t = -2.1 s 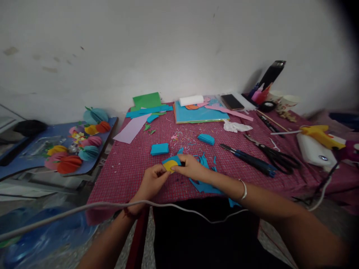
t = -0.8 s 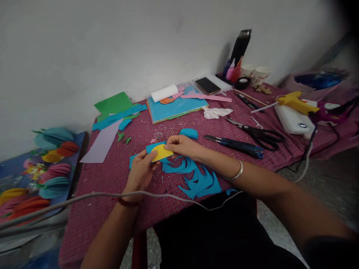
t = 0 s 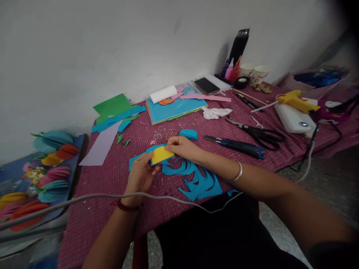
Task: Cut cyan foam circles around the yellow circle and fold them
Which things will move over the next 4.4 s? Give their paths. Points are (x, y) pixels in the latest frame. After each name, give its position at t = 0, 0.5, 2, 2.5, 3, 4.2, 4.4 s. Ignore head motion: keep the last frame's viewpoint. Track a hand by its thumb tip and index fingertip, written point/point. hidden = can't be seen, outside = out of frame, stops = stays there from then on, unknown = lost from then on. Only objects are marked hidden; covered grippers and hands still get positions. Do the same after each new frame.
yellow semicircle template: (162, 155) (165, 138) (159, 153) (160, 154) (160, 188) (156, 199) (153, 200)
stack of folded cyan foam pieces: (157, 149) (161, 153) (154, 149) (156, 149) (156, 184) (153, 197) (151, 197)
left hand: (155, 153)/(156, 157) (154, 152)/(153, 158) (153, 151)/(156, 155) (156, 151)/(158, 154) (154, 191)/(151, 199) (149, 202)/(150, 209) (149, 201)/(149, 210)
right hand: (165, 148)/(172, 150) (172, 134)/(176, 139) (164, 148)/(169, 149) (164, 149)/(168, 150) (160, 185)/(163, 186) (160, 198)/(160, 198) (159, 200)/(157, 197)

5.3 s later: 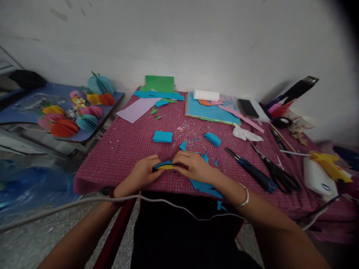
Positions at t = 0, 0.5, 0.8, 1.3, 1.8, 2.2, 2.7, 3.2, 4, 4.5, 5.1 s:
yellow semicircle template: (166, 167) (164, 168) (164, 168) (166, 168) (166, 166) (167, 167) (189, 140) (200, 131) (196, 137) (184, 123) (195, 129)
stack of folded cyan foam pieces: (164, 164) (163, 165) (163, 164) (165, 165) (167, 163) (167, 164) (192, 134) (205, 126) (200, 131) (187, 117) (195, 117)
black-handled scissors: (277, 171) (277, 171) (277, 171) (277, 171) (277, 171) (277, 171) (277, 171) (277, 171) (277, 171) (278, 176) (280, 180)
left hand: (161, 169)/(158, 173) (162, 168)/(158, 173) (163, 169)/(158, 173) (162, 169)/(158, 173) (162, 166)/(158, 169) (162, 167)/(160, 170) (186, 136)/(180, 139) (201, 134)/(196, 137) (200, 141)/(194, 141) (187, 129)/(183, 128) (202, 131)/(194, 127)
right hand: (175, 167)/(172, 167) (173, 167)/(172, 169) (173, 166)/(172, 169) (176, 163)/(172, 154) (176, 168)/(178, 168) (176, 170)/(179, 169) (188, 150)/(186, 149) (198, 139)/(196, 140) (196, 138)/(195, 138) unknown

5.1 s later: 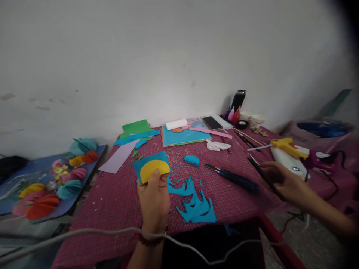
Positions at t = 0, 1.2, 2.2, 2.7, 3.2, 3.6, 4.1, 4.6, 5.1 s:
yellow semicircle template: (154, 170) (169, 167) (170, 168) (170, 168) (170, 169) (172, 171) (173, 172) (173, 171) (170, 169)
stack of folded cyan foam pieces: (151, 161) (165, 158) (166, 158) stops
black-handled scissors: (267, 176) (193, 196) (192, 197) (192, 196) (195, 200) stops
left hand: (160, 169)/(153, 169) (175, 168)/(169, 169) (175, 168)/(171, 170) (175, 168)/(172, 171) (174, 168)/(169, 172) (177, 172)/(171, 173) (177, 172)/(172, 173) (179, 172)/(172, 173) (175, 170)/(170, 170)
right hand: (258, 180)/(256, 167) (202, 213)/(187, 183) (194, 210)/(187, 184) (196, 208)/(185, 184) (205, 212)/(189, 184) (199, 211)/(189, 184) stops

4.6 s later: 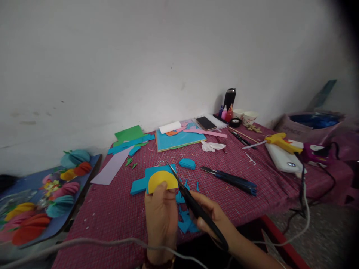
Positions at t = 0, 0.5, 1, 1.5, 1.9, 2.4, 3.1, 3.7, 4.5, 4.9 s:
yellow semicircle template: (163, 181) (159, 180) (148, 180) (151, 185) (152, 184) (153, 183) (152, 183) (154, 185) (173, 194) (174, 196)
stack of folded cyan foam pieces: (159, 171) (157, 170) (147, 170) (150, 174) (152, 173) (153, 172) (151, 172) (154, 173) (168, 182) (169, 183)
black-handled scissors: (194, 207) (193, 205) (185, 202) (183, 203) (185, 203) (187, 203) (188, 204) (197, 206) (201, 204) (205, 205)
left hand: (168, 182)/(162, 184) (164, 180)/(160, 180) (153, 180)/(149, 180) (155, 185)/(151, 186) (157, 183)/(154, 183) (158, 183)/(154, 182) (154, 184)/(154, 181) (157, 187)/(157, 182) (175, 199)/(175, 194) (176, 201)/(178, 197)
right hand: (192, 223)/(184, 194) (192, 221)/(181, 194) (182, 216)/(174, 194) (182, 219)/(171, 197) (183, 217)/(174, 196) (186, 216)/(176, 200) (192, 219)/(178, 203) (198, 222)/(186, 205) (207, 218)/(189, 204) (209, 219)/(190, 202)

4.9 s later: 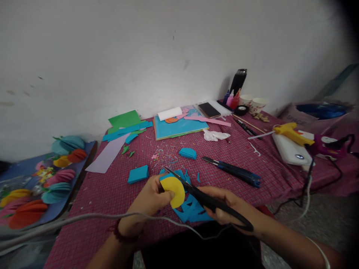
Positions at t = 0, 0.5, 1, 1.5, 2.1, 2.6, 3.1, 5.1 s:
yellow semicircle template: (174, 190) (174, 194) (178, 202) (180, 202) (183, 204) (182, 206) (181, 209) (175, 199)
stack of folded cyan foam pieces: (169, 176) (168, 181) (172, 186) (174, 187) (176, 188) (177, 192) (177, 193) (172, 195)
black-handled scissors: (209, 201) (211, 203) (215, 204) (214, 202) (215, 203) (218, 205) (219, 205) (218, 199)
left hand: (177, 196)/(178, 192) (176, 202)/(180, 197) (178, 210)/(182, 208) (177, 209)/(184, 206) (180, 209)/(184, 207) (178, 211)/(181, 193) (176, 214)/(182, 201) (172, 204)/(177, 201)
right hand: (214, 218)/(192, 196) (219, 221)/(195, 197) (222, 224)/(194, 195) (225, 219)/(198, 197) (224, 224)/(197, 195) (226, 225)/(199, 197) (226, 223)/(202, 199) (234, 222)/(210, 185)

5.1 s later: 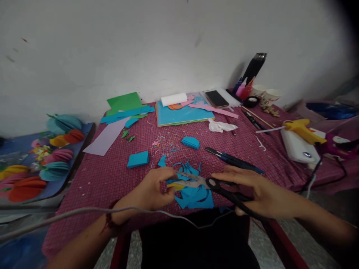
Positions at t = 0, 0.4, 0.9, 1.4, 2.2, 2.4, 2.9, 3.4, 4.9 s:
yellow semicircle template: (176, 187) (178, 196) (179, 194) (182, 196) (184, 196) (184, 196) (185, 197) hidden hidden
stack of folded cyan foam pieces: (173, 182) (175, 185) (176, 186) (178, 187) (180, 187) (180, 188) (181, 189) hidden (142, 134)
black-handled scissors: (222, 190) (219, 196) (219, 195) (219, 193) (221, 195) (221, 196) (222, 196) (223, 180) (219, 170)
left hand: (173, 191)/(178, 189) (176, 200)/(182, 201) (179, 198)/(179, 199) (175, 200)/(176, 198) stops
right hand: (236, 213)/(213, 176) (233, 219)/(206, 184) (233, 216)/(207, 182) (230, 212)/(207, 183) (233, 213)/(208, 185) (234, 214)/(208, 187) (237, 218)/(210, 186) (226, 196)/(209, 172) (229, 179)/(219, 165)

